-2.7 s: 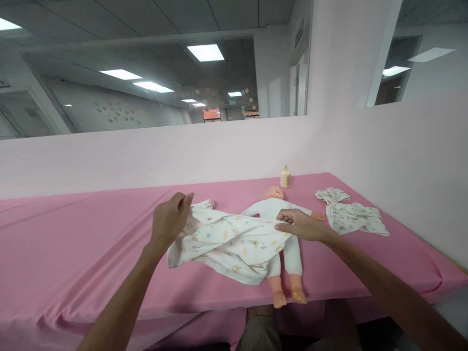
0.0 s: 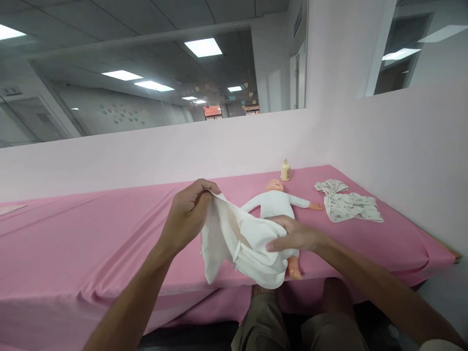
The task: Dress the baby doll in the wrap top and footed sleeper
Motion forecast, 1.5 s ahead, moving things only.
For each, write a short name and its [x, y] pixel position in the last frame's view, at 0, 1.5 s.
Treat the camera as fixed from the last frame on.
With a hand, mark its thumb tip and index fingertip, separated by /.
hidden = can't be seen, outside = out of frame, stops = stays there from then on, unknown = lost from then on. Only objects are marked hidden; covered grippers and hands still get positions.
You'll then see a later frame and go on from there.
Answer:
white printed baby wrap top: [243, 242] [271, 240]
left hand: [206, 197]/[217, 197] [235, 232]/[231, 233]
right hand: [265, 251]/[258, 238] [284, 210]/[286, 210]

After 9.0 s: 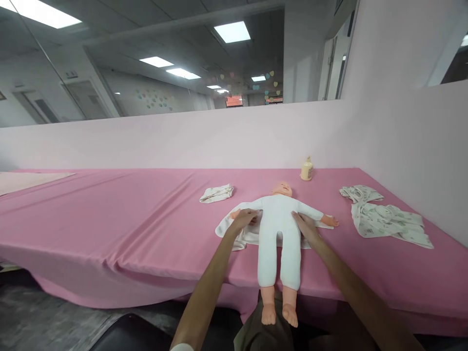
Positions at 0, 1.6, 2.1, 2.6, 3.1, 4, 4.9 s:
white printed baby wrap top: [250, 232] [243, 227] [256, 226] [258, 226] [257, 227] [259, 220] [291, 231]
left hand: [253, 210]/[251, 217] [228, 191]/[229, 191] [267, 190]/[263, 194] [266, 217]/[266, 208] [255, 233]/[255, 232] [304, 214]/[309, 206] [300, 209]/[299, 202]
right hand: [293, 212]/[290, 216] [246, 208]/[248, 206] unknown

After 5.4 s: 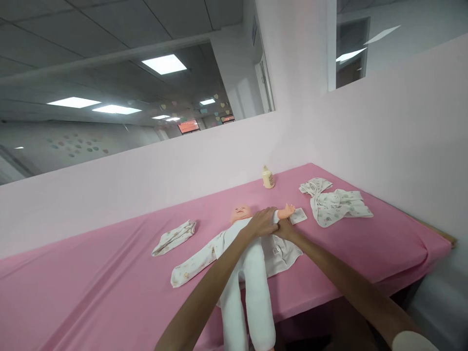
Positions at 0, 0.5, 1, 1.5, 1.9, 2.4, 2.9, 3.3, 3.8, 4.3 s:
white printed baby wrap top: [269, 248] [271, 248] [273, 245] [272, 246] [272, 245] [272, 243] [262, 238] [251, 242] [244, 247] [247, 252]
baby doll with white cloth body: [245, 253] [246, 253] [248, 255] [246, 256] [246, 255] [249, 255] [247, 268] stops
left hand: [275, 225]/[278, 215] [282, 214]/[278, 220] [279, 217]/[277, 224] [281, 221]/[277, 226] [278, 223]/[274, 225] [263, 227]/[266, 225] [227, 260]/[220, 257] [221, 258]/[215, 264] [240, 264]/[243, 266] [240, 232]/[236, 235]

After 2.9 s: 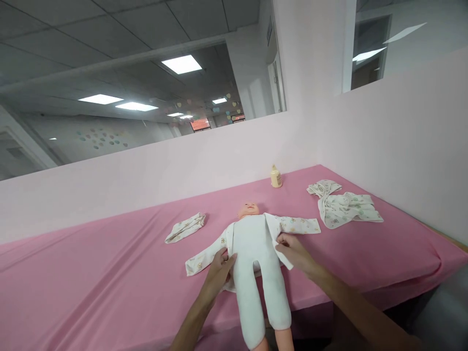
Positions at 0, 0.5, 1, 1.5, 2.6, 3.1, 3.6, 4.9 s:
white printed baby wrap top: [269, 234] [258, 236] [252, 240] [253, 246] [254, 243] [256, 247] stops
left hand: [235, 252]/[228, 249] [230, 249]/[224, 254] [248, 255]/[250, 258] [248, 227]/[243, 230] [244, 219]/[247, 223] stops
right hand: [279, 246]/[281, 248] [261, 246]/[255, 247] [259, 248]/[255, 254] unknown

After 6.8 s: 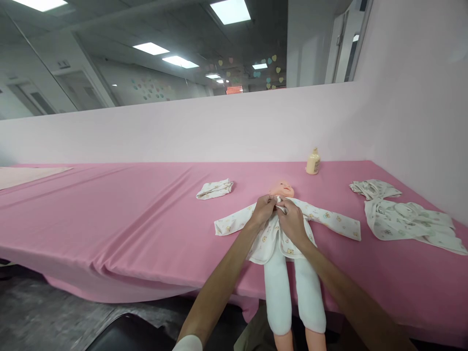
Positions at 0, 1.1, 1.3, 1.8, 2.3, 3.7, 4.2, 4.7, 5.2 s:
white printed baby wrap top: [279, 231] [283, 229] [282, 230] [280, 230] [280, 231] [279, 230] [279, 230] [285, 225] [289, 226]
left hand: [281, 199]/[280, 202] [279, 201]/[283, 203] [278, 201]/[282, 202] [276, 199]/[276, 198] [278, 200]/[279, 198] [278, 201]/[278, 195] [277, 202]/[278, 197] [282, 224]/[284, 225] [283, 218]/[283, 222]
right hand: [280, 209]/[273, 205] [290, 200]/[288, 200] [286, 201]/[283, 200] [284, 207]/[277, 203] [283, 209]/[276, 206] [283, 214]/[276, 213] [284, 212]/[277, 209] [289, 215]/[288, 213] unknown

